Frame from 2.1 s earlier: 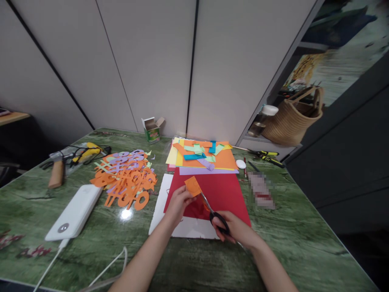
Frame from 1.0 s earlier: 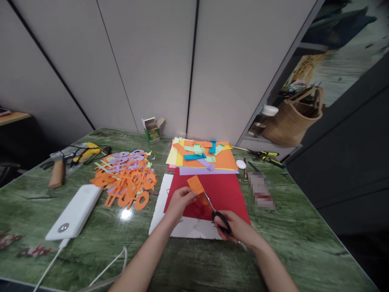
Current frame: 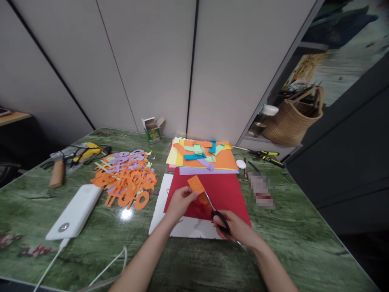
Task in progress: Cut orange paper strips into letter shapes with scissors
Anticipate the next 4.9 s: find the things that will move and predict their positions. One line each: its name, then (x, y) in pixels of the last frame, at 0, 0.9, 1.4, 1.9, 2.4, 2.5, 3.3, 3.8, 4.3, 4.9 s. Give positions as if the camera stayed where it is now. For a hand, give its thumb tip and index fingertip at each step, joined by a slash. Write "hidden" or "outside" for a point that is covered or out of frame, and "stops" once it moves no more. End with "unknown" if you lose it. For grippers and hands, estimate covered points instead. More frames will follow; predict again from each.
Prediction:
black-handled scissors: (215, 213) (215, 212) (215, 212) (215, 212) (215, 212) (215, 212) (215, 213) (216, 224) (212, 217) (212, 213)
orange paper strip: (196, 187) (197, 187) (198, 187) (198, 188) (198, 188) (199, 188) (198, 191) (195, 204) (194, 183) (203, 191)
left hand: (198, 192)/(198, 195) (199, 193)/(199, 197) (199, 194)/(200, 195) (200, 194)/(199, 199) (200, 194)/(199, 198) (200, 194)/(199, 198) (196, 190)/(196, 189) (191, 199)/(198, 193) (189, 188)/(187, 184) (199, 195)/(198, 188)
right hand: (213, 215)/(217, 227) (213, 216)/(218, 227) (213, 215)/(216, 226) (213, 214)/(215, 225) (212, 215)/(217, 227) (213, 215)/(217, 226) (212, 217)/(217, 228) (215, 229)/(218, 236) (211, 223)/(213, 232) (211, 214)/(210, 226)

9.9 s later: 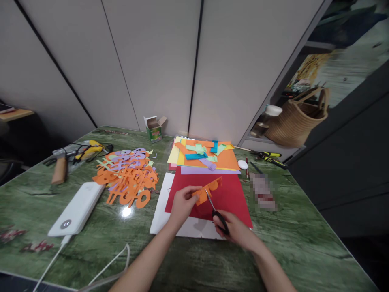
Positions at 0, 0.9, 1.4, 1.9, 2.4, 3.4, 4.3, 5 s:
black-handled scissors: (216, 213) (216, 214) (216, 216) (216, 216) (215, 217) (216, 218) (227, 208) (231, 202)
orange paper strip: (205, 192) (205, 193) (205, 194) (205, 195) (205, 196) (205, 200) (213, 219) (216, 209)
left hand: (199, 195)/(202, 188) (197, 197)/(202, 189) (195, 197)/(201, 190) (194, 196)/(201, 191) (193, 197)/(200, 192) (193, 197)/(201, 192) (202, 211)/(213, 205) (205, 199)/(204, 202)
right hand: (212, 216)/(218, 228) (214, 219)/(218, 230) (213, 220)/(218, 231) (213, 221)/(218, 232) (213, 222)/(218, 234) (214, 223)/(218, 233) (217, 215)/(221, 211) (220, 208)/(224, 206)

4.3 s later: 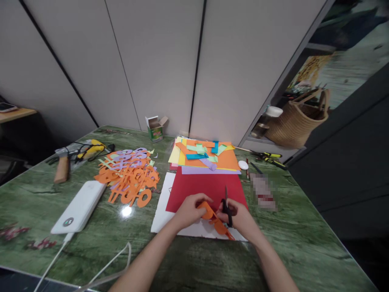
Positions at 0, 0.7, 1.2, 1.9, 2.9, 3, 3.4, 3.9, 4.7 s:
black-handled scissors: (227, 208) (232, 202) (235, 198) (222, 223) (222, 227) (222, 226) (221, 225) (221, 224) (219, 221)
orange paper strip: (213, 218) (217, 208) (213, 205) (209, 206) (210, 219) (210, 219) (209, 216) (209, 214) (208, 204)
left hand: (203, 211)/(214, 204) (206, 199)/(205, 201) (202, 194)/(201, 197) (200, 194)/(198, 198) (203, 200)/(200, 201) (202, 200)/(200, 201) (201, 199)/(200, 200) (200, 196)/(198, 198) (199, 193)/(197, 196)
right hand: (217, 214)/(221, 210) (220, 208)/(225, 205) (230, 203)/(228, 206) (222, 226)/(228, 240) (224, 233)/(229, 244) (224, 232)/(229, 244) (222, 228)/(228, 243) (222, 226)/(228, 241) (221, 223)/(224, 237)

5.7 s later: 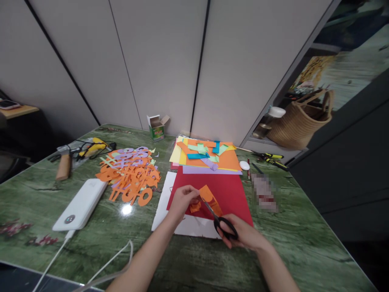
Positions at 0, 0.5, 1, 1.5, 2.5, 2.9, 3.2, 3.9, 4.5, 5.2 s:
black-handled scissors: (218, 220) (218, 219) (218, 218) (217, 218) (217, 217) (217, 216) (217, 216) (214, 214) (212, 214) (211, 212)
right hand: (218, 221)/(220, 236) (218, 220)/(222, 237) (218, 220)/(221, 235) (215, 222)/(222, 235) (218, 218)/(219, 233) (218, 217)/(220, 233) (218, 216)/(219, 231) (213, 216)/(215, 230) (213, 214)/(210, 228) (211, 213)/(209, 227)

